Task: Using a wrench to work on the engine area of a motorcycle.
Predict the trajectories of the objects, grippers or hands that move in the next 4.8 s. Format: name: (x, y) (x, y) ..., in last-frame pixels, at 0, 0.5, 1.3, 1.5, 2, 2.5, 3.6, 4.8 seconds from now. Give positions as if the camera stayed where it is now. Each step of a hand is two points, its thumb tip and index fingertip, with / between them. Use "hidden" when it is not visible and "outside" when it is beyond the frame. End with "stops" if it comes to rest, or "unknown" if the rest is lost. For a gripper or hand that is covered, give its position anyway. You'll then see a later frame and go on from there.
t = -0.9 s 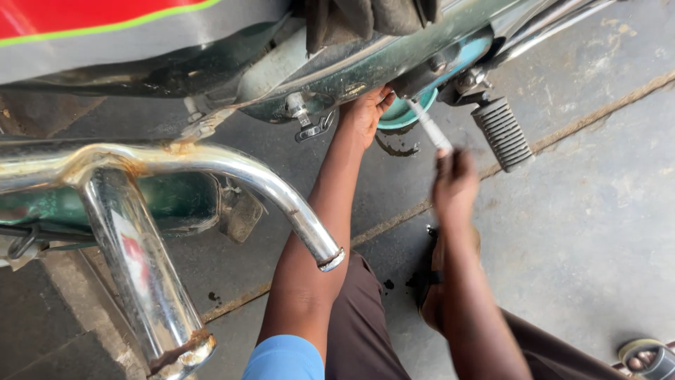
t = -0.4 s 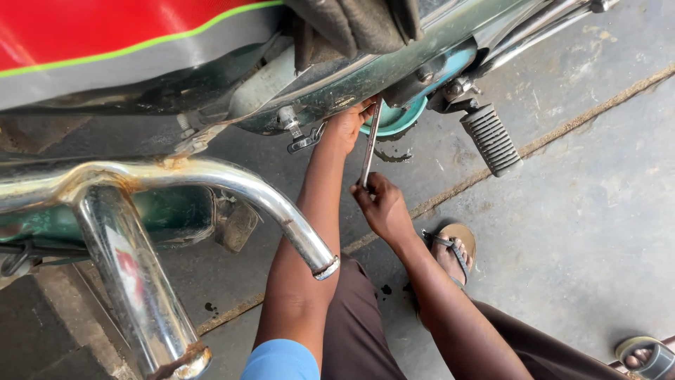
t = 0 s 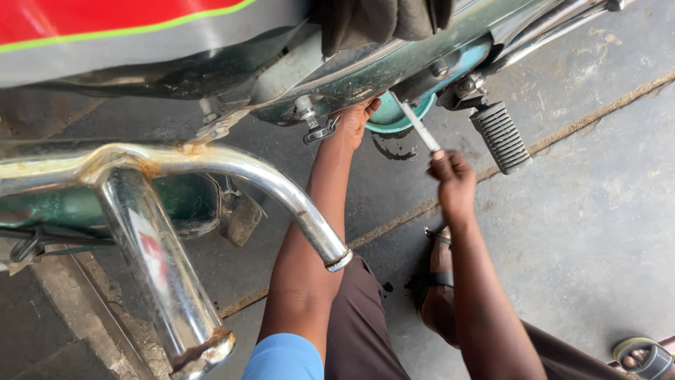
silver ring wrench: (420, 129) (406, 136) (442, 113) (443, 129) (490, 121) (460, 117) (373, 133) (373, 193)
left hand: (373, 86)/(368, 80) (373, 87)/(372, 85) (370, 84)/(372, 81) (365, 96)/(366, 90) (378, 93)/(384, 81) (363, 98)/(363, 91) (355, 82)/(355, 78) (363, 180)/(349, 166)
right hand: (430, 157)/(425, 162) (407, 158)/(412, 162) (458, 130)/(466, 122) (448, 147)/(460, 138) (457, 153)/(465, 145) (448, 148)/(457, 138) (352, 179)/(357, 178) (384, 87)/(379, 82)

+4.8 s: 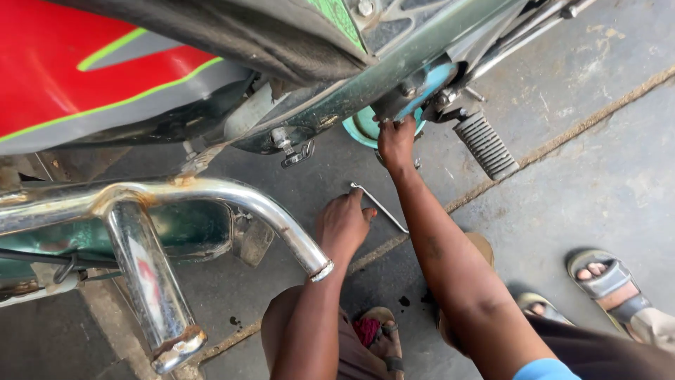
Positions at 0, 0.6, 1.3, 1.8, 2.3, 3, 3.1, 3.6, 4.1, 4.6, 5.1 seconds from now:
left hand: (369, 202)/(356, 189) (356, 213)/(346, 191) (352, 213)/(344, 190) (354, 214)/(344, 189) (354, 213)/(344, 189) (357, 214)/(345, 188) (358, 214)/(345, 187) (338, 204)/(324, 181) (344, 206)/(328, 181) stops
right hand: (387, 115)/(382, 110) (388, 115)/(381, 114) (383, 107)/(392, 102) (383, 110)/(391, 107) (378, 113)/(388, 109) (377, 115)/(388, 109) (378, 115)/(391, 109) (382, 183)/(390, 181) (382, 197)/(388, 189) (382, 193)/(390, 185) (382, 196)/(386, 192)

